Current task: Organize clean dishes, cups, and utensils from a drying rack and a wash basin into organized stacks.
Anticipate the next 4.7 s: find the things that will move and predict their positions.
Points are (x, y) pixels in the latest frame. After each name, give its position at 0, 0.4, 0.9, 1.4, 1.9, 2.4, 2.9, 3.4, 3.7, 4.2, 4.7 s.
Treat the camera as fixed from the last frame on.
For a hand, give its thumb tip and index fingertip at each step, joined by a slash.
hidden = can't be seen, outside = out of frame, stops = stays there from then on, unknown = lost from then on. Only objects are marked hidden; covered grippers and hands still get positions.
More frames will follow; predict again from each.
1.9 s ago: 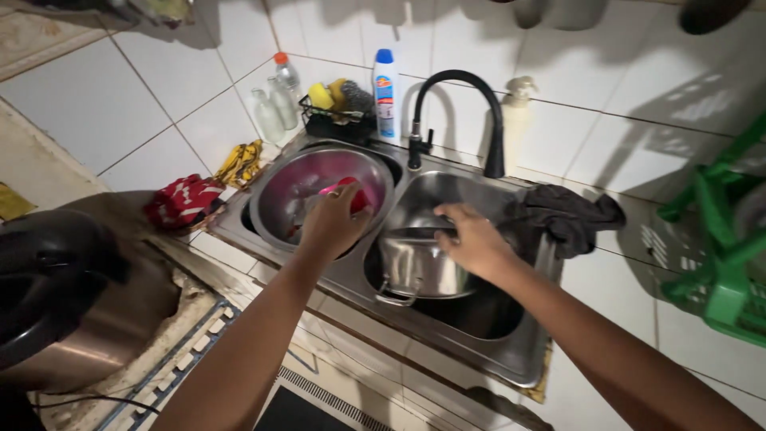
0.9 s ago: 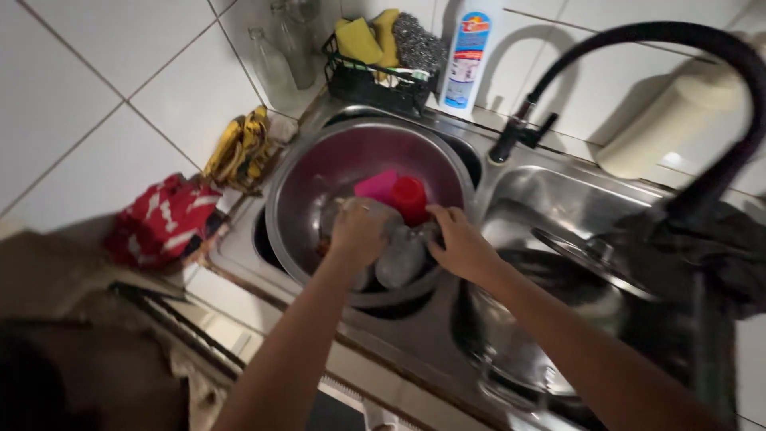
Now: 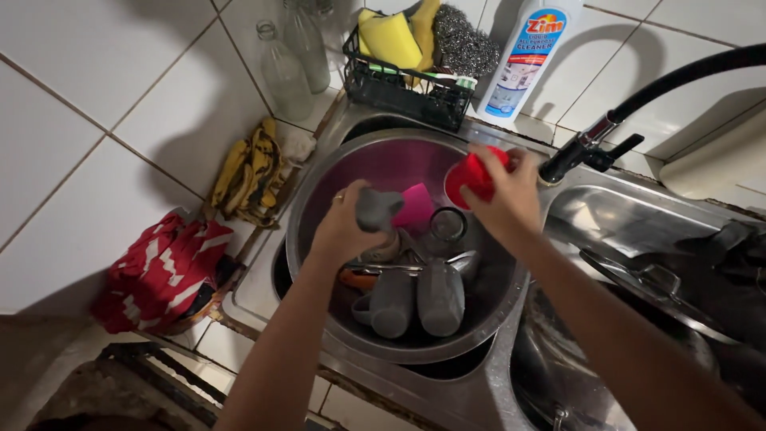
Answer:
red plastic cup: (476, 175) (418, 186) (451, 219) stops
beige mug with lettering: (383, 248) (383, 248) (383, 248) (391, 244) (404, 225) (603, 258) outside hidden hidden hidden hidden
clear drinking glass: (446, 227) (446, 227) (436, 230) (454, 222) (512, 224) outside hidden hidden hidden hidden hidden
gray mug: (377, 210) (359, 196) (353, 183) (367, 200) stops
left hand: (385, 236)/(367, 182) (373, 218)/(341, 173) (368, 200)/(336, 164) (377, 257)/(392, 221) (395, 240)/(399, 198) (576, 268)/(576, 196) outside unknown
right hand: (466, 191)/(478, 148) (428, 223)/(452, 166) (435, 249)/(443, 206) (449, 237)/(470, 194) (493, 240)/(531, 194) (728, 349)/outside unknown

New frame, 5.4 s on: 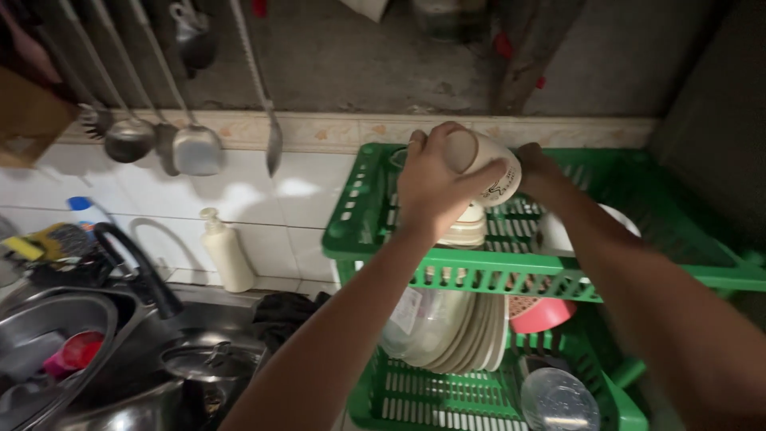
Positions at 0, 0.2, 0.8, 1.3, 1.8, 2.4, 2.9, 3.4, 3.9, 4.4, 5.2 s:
red plastic cup: (80, 351) (80, 351) (80, 351) (80, 351) (80, 351) (80, 351) (80, 351) (80, 351) (80, 351) (85, 345) (41, 323)
pink plastic cup: (56, 365) (56, 365) (56, 365) (56, 365) (56, 365) (56, 365) (56, 365) (56, 365) (56, 365) (81, 347) (43, 324)
beige mug with lettering: (483, 166) (529, 167) (560, 180) (553, 191) stops
left hand: (504, 168)/(460, 129) (554, 169)/(513, 127) (578, 194)/(568, 167) (549, 203)/(546, 180) (538, 204)/(533, 180) (230, 271)/(238, 245) outside outside outside (70, 367)/(71, 345) (54, 335)/(43, 302)
right hand: (498, 175)/(515, 154) (554, 190)/(567, 188) (569, 223)/(560, 234) (576, 239)/(557, 228) (578, 192)/(575, 181) (243, 263)/(250, 238) (27, 389)/(44, 365) (42, 383)/(54, 363) (67, 377)/(76, 353) (92, 367)/(92, 333) (43, 336)/(68, 304)

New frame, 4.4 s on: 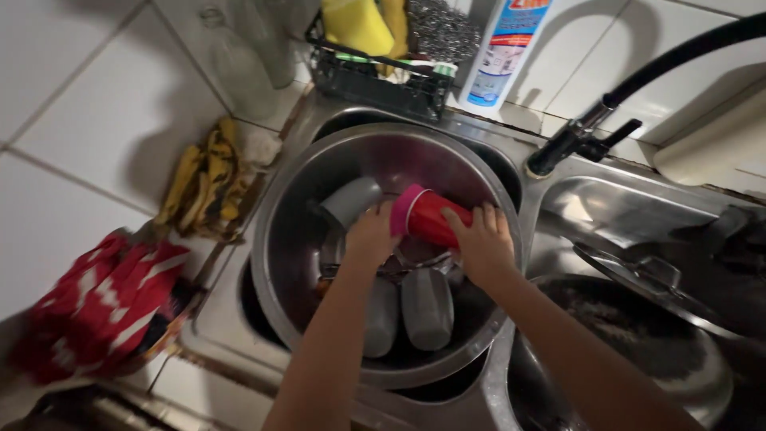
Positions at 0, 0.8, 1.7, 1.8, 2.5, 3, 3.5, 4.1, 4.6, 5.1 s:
red plastic cup: (439, 219) (664, 260) hidden hidden hidden hidden hidden hidden hidden hidden
pink plastic cup: (403, 211) (516, 217) hidden hidden hidden hidden outside hidden hidden hidden
left hand: (400, 237)/(390, 205) (529, 238)/(520, 176) unknown
right hand: (453, 251)/(448, 205) (644, 278)/(732, 230) unknown

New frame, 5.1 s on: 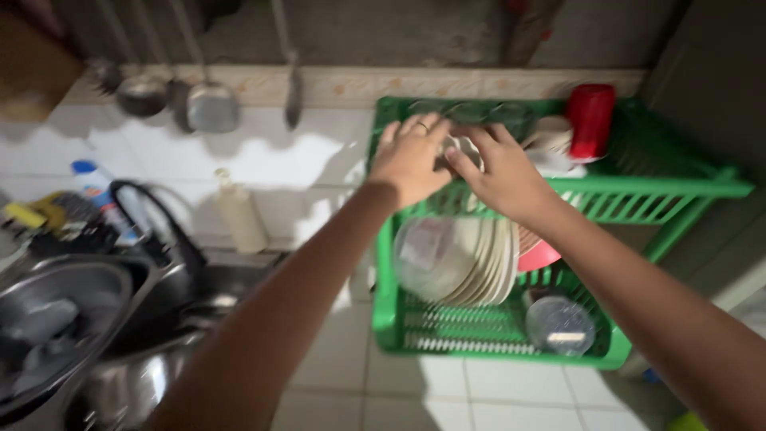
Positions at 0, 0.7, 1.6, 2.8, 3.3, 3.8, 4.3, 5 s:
steel serving spoon: hidden hidden outside (56, 337) (45, 315) (33, 280) (82, 247) (212, 248)
left hand: (449, 172)/(448, 121) (64, 338)/(51, 287) outside (20, 354)/(28, 342) (61, 315)/(51, 315) (78, 239)/(70, 231) (100, 183)/(102, 179) (227, 223)/(220, 223)
right hand: (451, 157)/(459, 132) (87, 338)/(111, 302) (39, 359)/(41, 341) (114, 329)/(110, 323) (68, 314)/(70, 308) (51, 306)/(59, 285) (136, 273)/(144, 258) (283, 286)/(289, 271)

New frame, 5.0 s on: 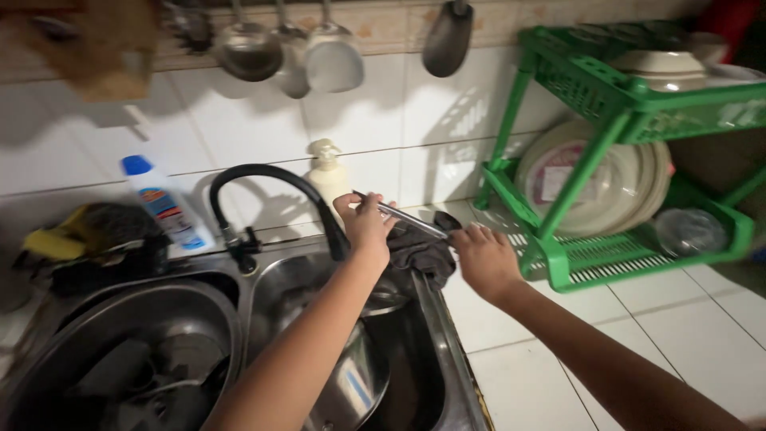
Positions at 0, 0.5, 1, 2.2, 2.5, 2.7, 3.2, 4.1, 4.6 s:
steel serving spoon: (414, 220) (529, 251) (591, 255) (610, 245) stops
steel ladle: (172, 384) (172, 384) (172, 384) (172, 384) (172, 384) (172, 384) (195, 376) (326, 293) (538, 259)
left hand: (375, 196)/(360, 198) (494, 231)/(492, 236) (567, 252)/(570, 250) (364, 294)/(362, 284) (237, 348)/(236, 333) (175, 373)/(175, 361) (151, 396)/(153, 388) (268, 312)/(260, 310) (515, 267)/(493, 264)
right hand: (462, 250)/(457, 234) (582, 258)/(573, 253) (636, 248)/(625, 244) (434, 325)/(423, 313) (308, 368)/(303, 353) (241, 379)/(239, 365) (233, 367)/(223, 361) (356, 268)/(344, 265) (565, 275)/(560, 248)

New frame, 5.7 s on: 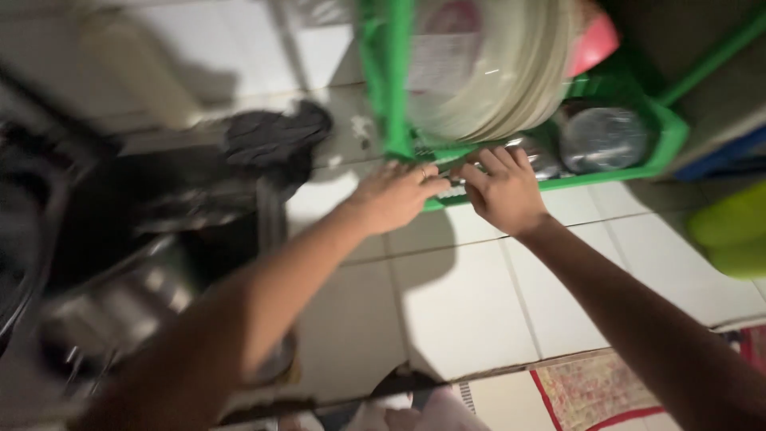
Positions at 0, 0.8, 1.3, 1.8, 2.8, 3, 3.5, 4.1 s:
gray mug: outside outside outside outside outside outside (50, 278) (345, 249)
gray mug: outside outside outside outside outside outside (179, 298) (494, 248)
steel ladle: (458, 177) hidden hidden hidden hidden hidden (407, 253) hidden
left hand: (419, 197)/(443, 184) outside outside outside outside outside (103, 265)/(48, 213) (410, 250)/(330, 142)
right hand: (475, 179)/(460, 169) (10, 311)/outside outside outside/(30, 283) outside/(27, 278) (16, 246)/(41, 266) (202, 255)/(208, 256) (564, 249)/(511, 211)

